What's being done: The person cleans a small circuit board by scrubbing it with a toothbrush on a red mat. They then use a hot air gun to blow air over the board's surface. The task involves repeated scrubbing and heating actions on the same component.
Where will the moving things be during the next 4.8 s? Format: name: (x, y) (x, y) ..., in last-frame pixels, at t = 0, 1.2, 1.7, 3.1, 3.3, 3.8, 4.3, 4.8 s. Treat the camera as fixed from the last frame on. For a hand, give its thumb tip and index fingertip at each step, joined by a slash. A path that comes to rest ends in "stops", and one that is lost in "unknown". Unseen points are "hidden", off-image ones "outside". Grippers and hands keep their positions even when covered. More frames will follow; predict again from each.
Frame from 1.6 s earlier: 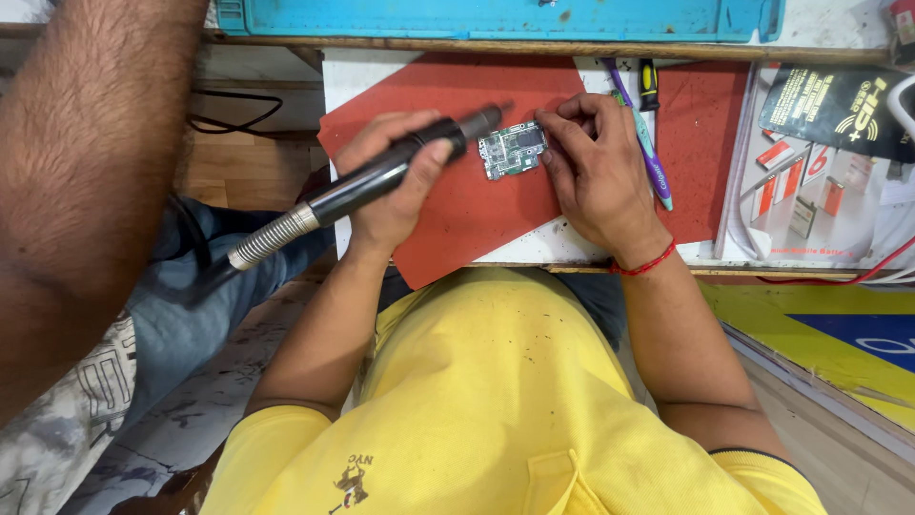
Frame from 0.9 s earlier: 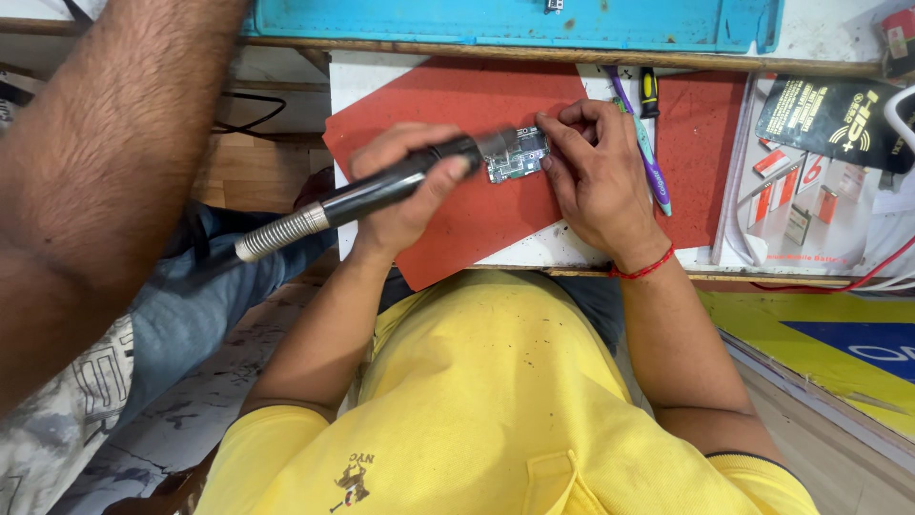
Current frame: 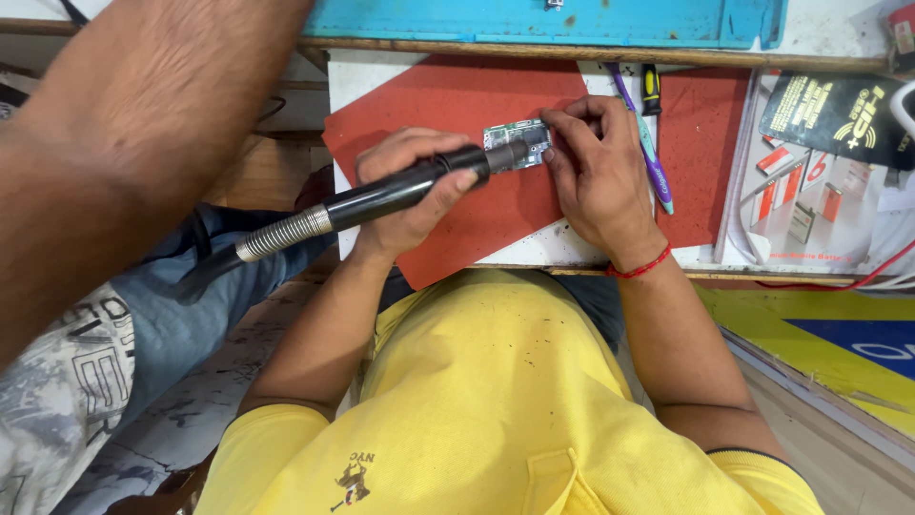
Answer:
black hot air gun: (390, 192) (392, 193) (383, 176) (378, 179) (381, 188) (372, 179) (377, 182) (386, 190)
left hand: (467, 171)/(455, 140) (477, 182)/(466, 146) (465, 161)/(454, 128) (458, 162)/(447, 131) (464, 172)/(458, 139) (456, 156)/(446, 129) (454, 156)/(447, 129) (463, 168)/(455, 144)

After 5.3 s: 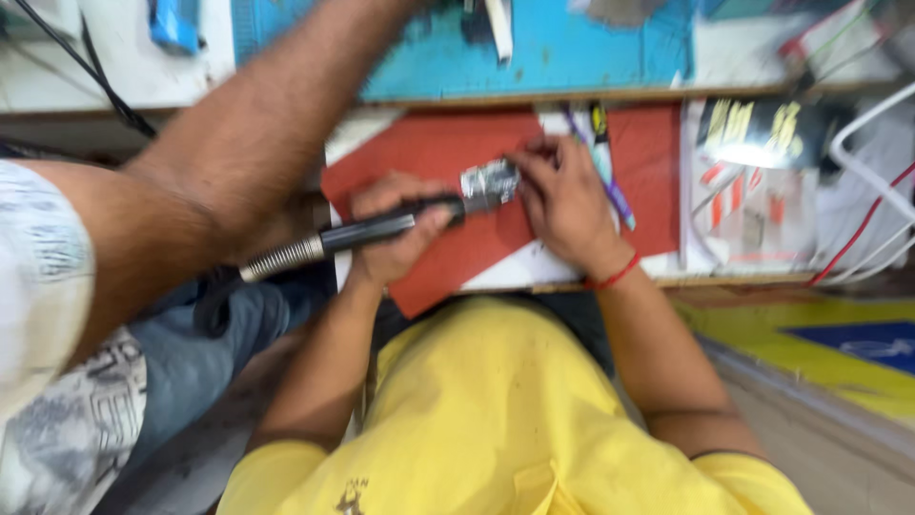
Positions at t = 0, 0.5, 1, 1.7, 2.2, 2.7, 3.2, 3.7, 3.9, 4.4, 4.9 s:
black hot air gun: (375, 229) (375, 229) (380, 233) (378, 226) (374, 225) (376, 214) (383, 224) (376, 229) (384, 234) (388, 252) (387, 230)
left hand: (438, 202)/(432, 187) (444, 213)/(440, 194) (443, 211)/(440, 193) (448, 205)/(441, 181) (449, 204)/(443, 181) (452, 194)/(440, 169) (450, 201)/(438, 174) (443, 201)/(432, 177) (447, 208)/(435, 183) (451, 241)/(442, 216) (453, 220)/(445, 196)

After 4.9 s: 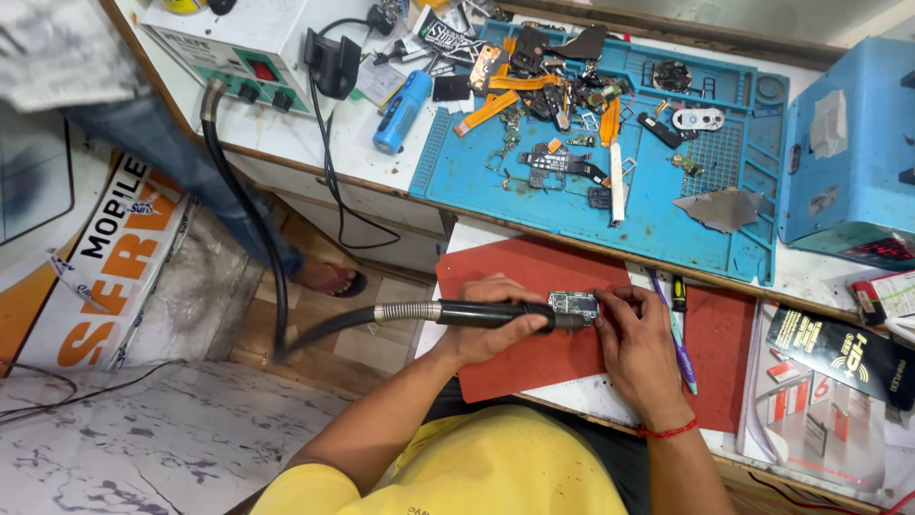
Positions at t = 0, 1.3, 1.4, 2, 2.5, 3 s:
black hot air gun: (483, 315) (482, 311) (482, 320) (474, 310) (472, 323) (459, 312)
left hand: (541, 324)/(539, 304) (547, 316)/(541, 293) (546, 318)/(541, 296) (535, 309)/(530, 290) (530, 332)/(528, 310) (516, 304)/(513, 290)

